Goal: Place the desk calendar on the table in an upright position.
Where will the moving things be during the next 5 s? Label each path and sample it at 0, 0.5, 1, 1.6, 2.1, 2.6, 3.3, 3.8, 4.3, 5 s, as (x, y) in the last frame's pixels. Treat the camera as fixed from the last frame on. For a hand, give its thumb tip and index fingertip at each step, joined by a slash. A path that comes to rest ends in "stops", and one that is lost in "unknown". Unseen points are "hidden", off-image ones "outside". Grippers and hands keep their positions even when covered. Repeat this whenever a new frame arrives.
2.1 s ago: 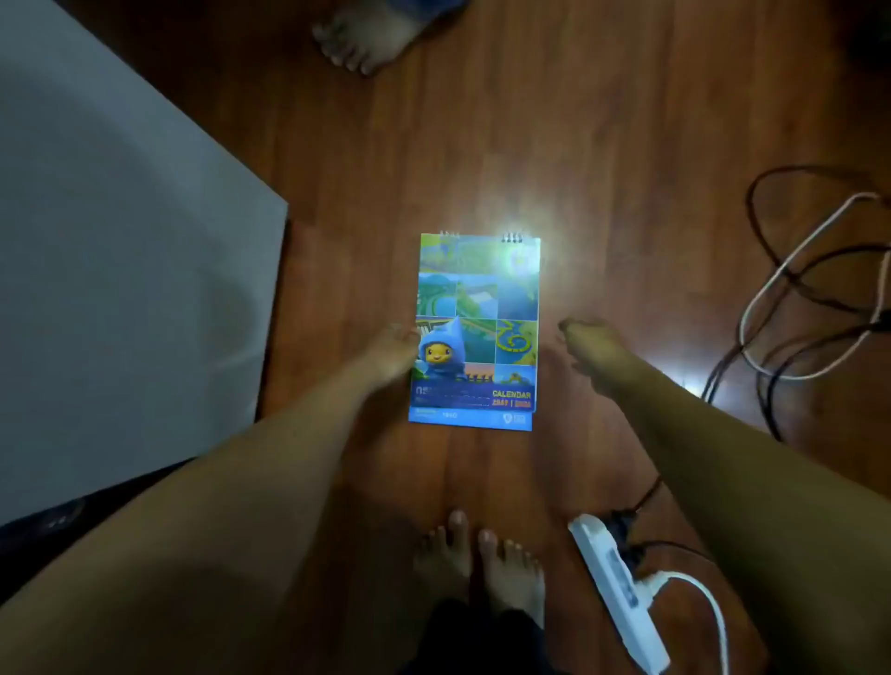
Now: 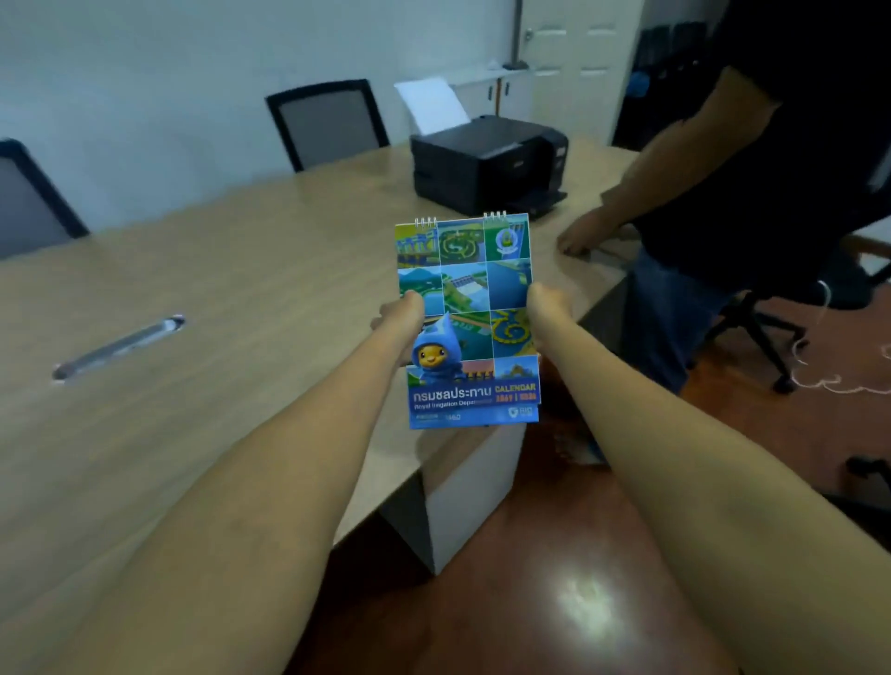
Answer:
blue spiral-bound desk calendar: hidden (136, 352) (35, 410) (53, 415) (66, 412) (62, 412) (89, 403) (94, 397) (80, 387) (94, 383)

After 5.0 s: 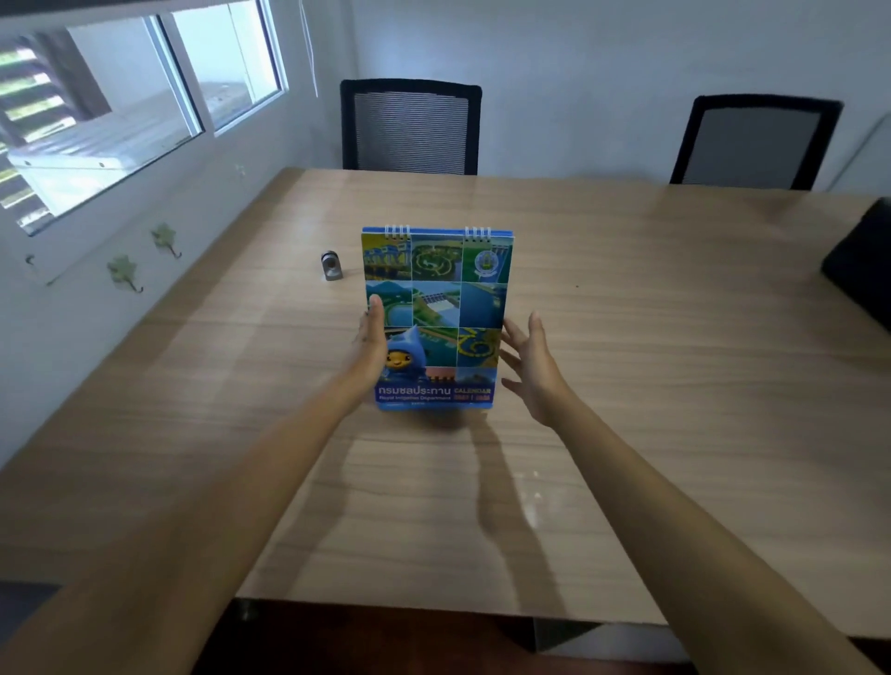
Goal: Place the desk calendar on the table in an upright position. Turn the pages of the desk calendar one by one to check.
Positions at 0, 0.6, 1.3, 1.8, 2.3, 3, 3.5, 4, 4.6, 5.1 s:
blue spiral-bound desk calendar: (437, 319) (435, 322) (435, 332) (435, 344) (439, 348) (440, 344) (439, 350) (431, 332) stops
left hand: (378, 303)/(392, 312) (346, 307)/(377, 313) (352, 321)/(379, 354) (347, 328)/(365, 352) (355, 354)/(361, 350) (382, 329)/(405, 339) (321, 280)/(357, 340) (320, 117)/(353, 140) (353, 226)/(350, 235) (370, 294)/(387, 308)
right hand: (535, 313)/(503, 317) (515, 323)/(484, 323) (503, 332)/(485, 354) (497, 339)/(480, 362) (498, 357)/(526, 358) (510, 351)/(507, 356) (542, 314)/(517, 355) (521, 146)/(507, 160) (502, 254)/(522, 241) (486, 326)/(478, 319)

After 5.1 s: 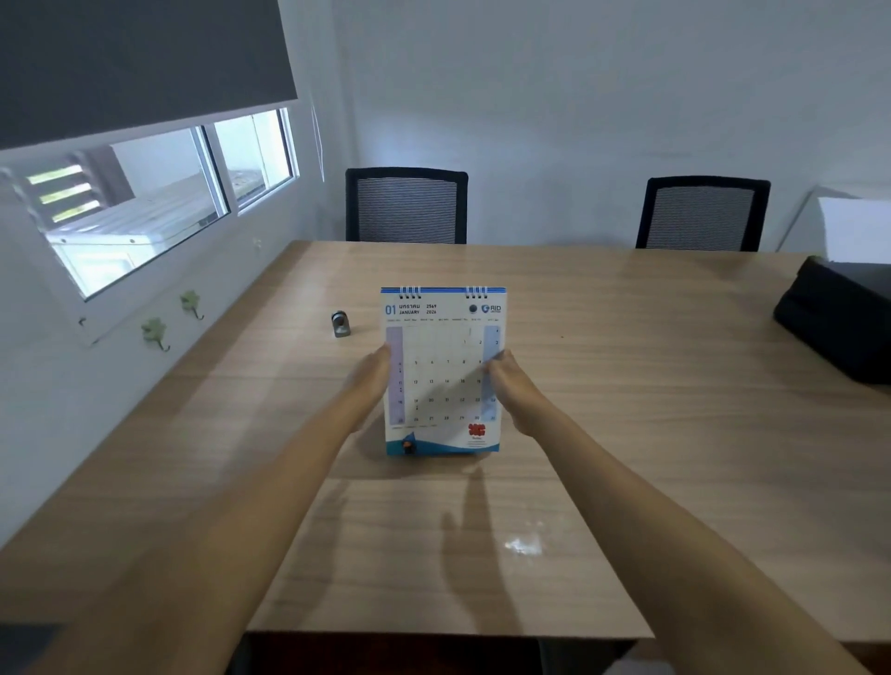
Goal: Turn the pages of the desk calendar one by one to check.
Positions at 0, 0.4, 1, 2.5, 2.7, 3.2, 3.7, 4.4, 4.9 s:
left hand: (390, 340)/(402, 353) (346, 291)/(379, 330) (392, 275)/(402, 295) (386, 364)/(392, 357) (382, 357)/(386, 351) (386, 274)/(407, 257) (404, 295)/(385, 283) (383, 320)/(403, 333) (373, 283)/(387, 337)
right hand: (487, 365)/(480, 360) (536, 315)/(518, 331) (472, 282)/(482, 275) (491, 349)/(493, 360) (493, 345)/(501, 355) (482, 255)/(477, 260) (487, 287)/(490, 288) (529, 323)/(485, 340) (548, 296)/(508, 342)

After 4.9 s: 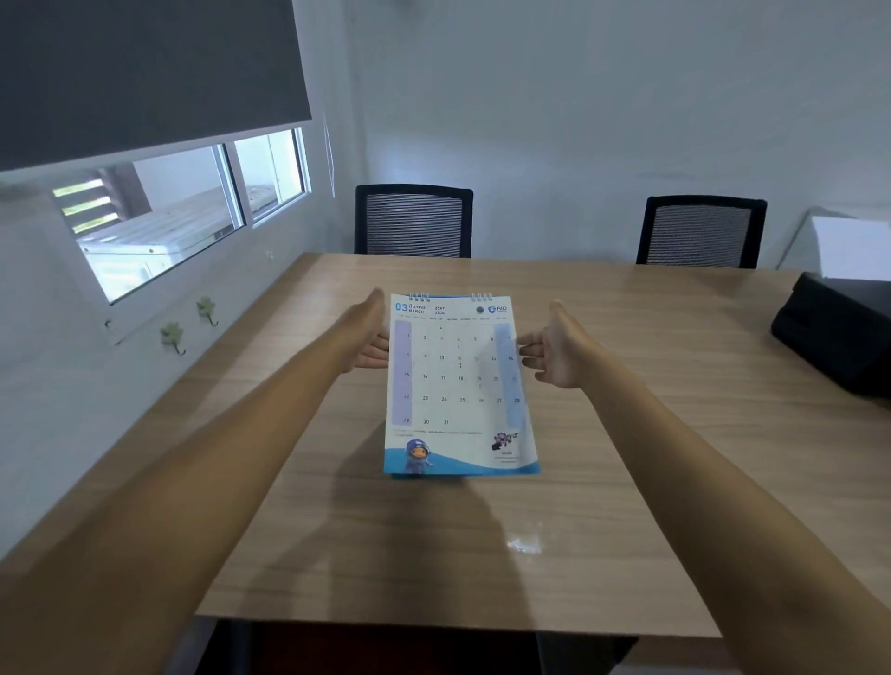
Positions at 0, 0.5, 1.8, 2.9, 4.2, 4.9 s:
left hand: (384, 289)/(396, 341) (382, 234)/(392, 257) (393, 337)/(398, 348) (412, 298)/(405, 294) (365, 261)/(397, 294) (401, 290)/(399, 318)
right hand: (548, 304)/(510, 348) (542, 233)/(512, 258) (512, 324)/(505, 346) (482, 300)/(496, 283) (549, 276)/(507, 290) (484, 302)/(491, 286)

